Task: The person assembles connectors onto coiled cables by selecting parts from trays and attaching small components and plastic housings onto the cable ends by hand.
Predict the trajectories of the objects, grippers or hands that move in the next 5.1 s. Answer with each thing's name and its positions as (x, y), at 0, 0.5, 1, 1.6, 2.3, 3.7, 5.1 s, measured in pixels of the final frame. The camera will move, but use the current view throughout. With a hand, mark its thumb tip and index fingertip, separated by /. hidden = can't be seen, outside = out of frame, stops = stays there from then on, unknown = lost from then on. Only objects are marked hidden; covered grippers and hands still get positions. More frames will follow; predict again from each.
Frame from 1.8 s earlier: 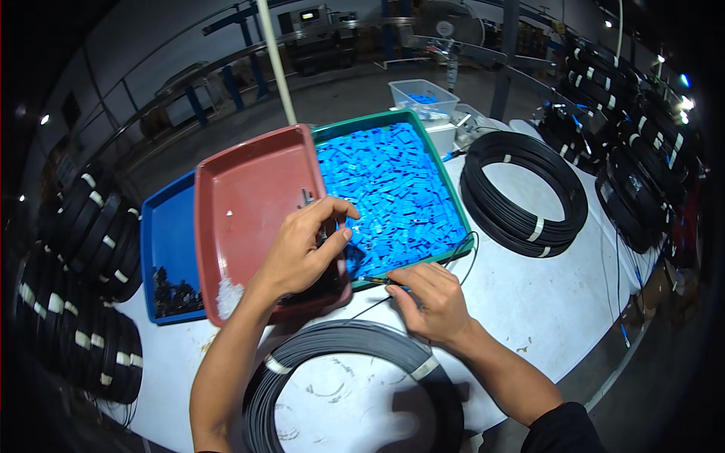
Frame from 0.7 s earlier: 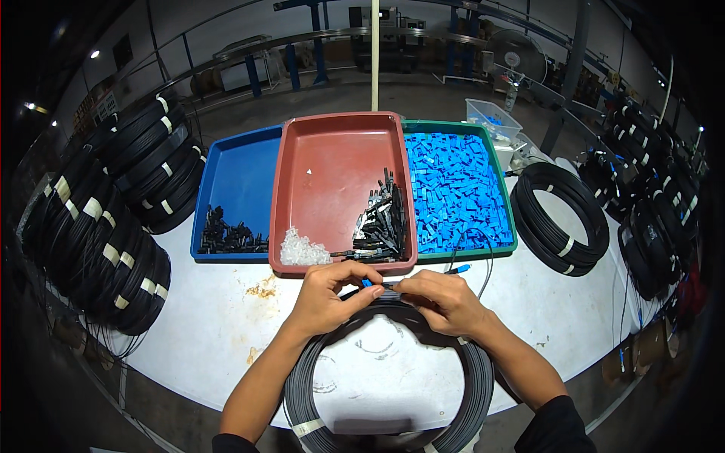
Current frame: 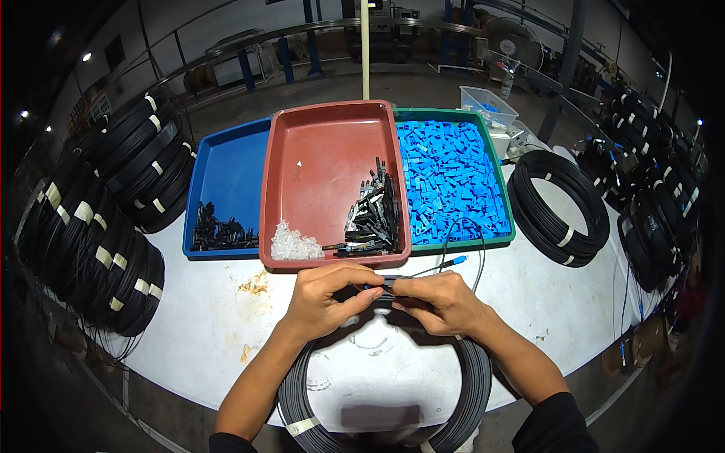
blue plastic connector housing: (366, 288) (362, 280) (353, 278) (358, 284) (372, 296) (378, 301) (379, 297)
left hand: (376, 291)/(375, 278) (372, 288)/(372, 275) (363, 291)/(351, 269) (364, 291)/(341, 284) (382, 316)/(359, 296) (382, 307)/(380, 296) (383, 302)/(380, 292)
right hand: (401, 307)/(388, 289) (407, 285)/(405, 268) (408, 284)/(412, 275) (405, 289)/(408, 278) (403, 296)/(405, 284) stops

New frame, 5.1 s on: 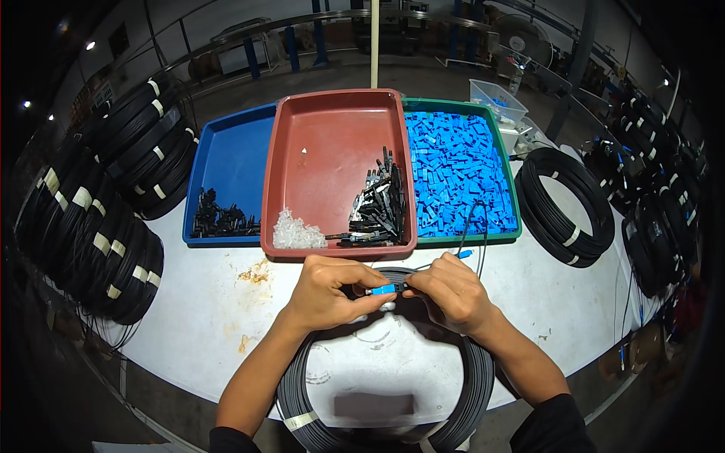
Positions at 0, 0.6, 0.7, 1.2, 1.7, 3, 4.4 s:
coil of black cable with tape bands: (385, 367) (385, 365) (385, 365) (385, 365) (387, 365) (381, 363) (341, 367)
blue plastic connector housing: (383, 290) (381, 289) (381, 289) (383, 290) (362, 277) (280, 287) (561, 267)
left hand: (387, 295)/(384, 284) (388, 294)/(385, 281) (388, 295)/(384, 281) (387, 295)/(384, 281) (366, 282)/(363, 272) (493, 367)/(482, 333) (249, 353)/(260, 294)
right hand: (408, 292)/(412, 280) (407, 294)/(410, 279) (407, 293)/(410, 279) (407, 293)/(412, 279) (421, 270)/(419, 260) (423, 257)/(399, 250) (490, 296)/(495, 292)

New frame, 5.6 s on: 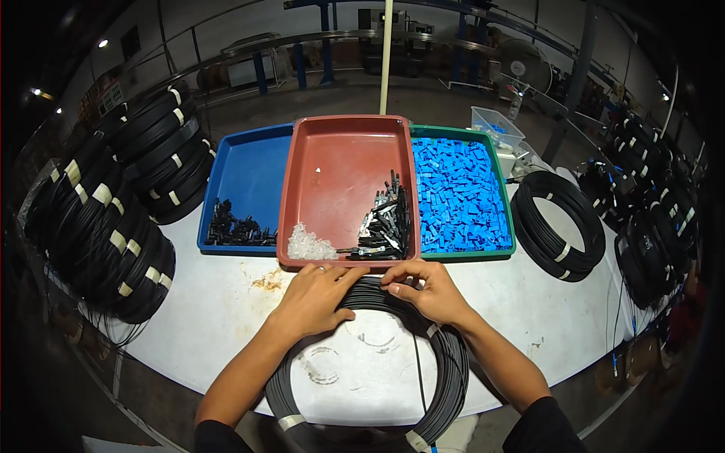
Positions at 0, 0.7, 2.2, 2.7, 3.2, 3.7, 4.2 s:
coil of black cable with tape bands: (367, 368) (371, 363) (374, 366) (369, 364) (368, 364) (384, 366) (383, 366)
blue plastic connector housing: (433, 448) hidden (439, 442) (477, 416) (514, 295) (338, 281) (340, 232)
left hand: (356, 320)/(362, 268) (348, 307)/(345, 265) (334, 313)/(337, 273) (319, 318)/(320, 276) (319, 317)/(314, 283) (315, 316)/(314, 298) (350, 256)/(355, 242)
right hand: (390, 285)/(386, 280) (411, 279)/(401, 302) (437, 358)/(441, 300) (435, 348)/(438, 287) (432, 342)/(428, 293) (461, 303)/(467, 269) (477, 284)/(478, 273)

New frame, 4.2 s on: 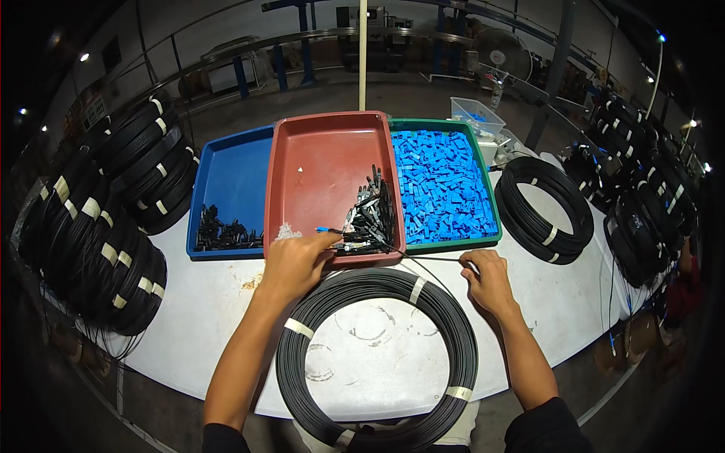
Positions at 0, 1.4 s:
blue plastic connector housing: (323, 230) (278, 334)
left hand: (334, 253)/(338, 239) (309, 352)/(288, 299)
right hand: (464, 273)/(464, 262) (447, 372)/(476, 325)

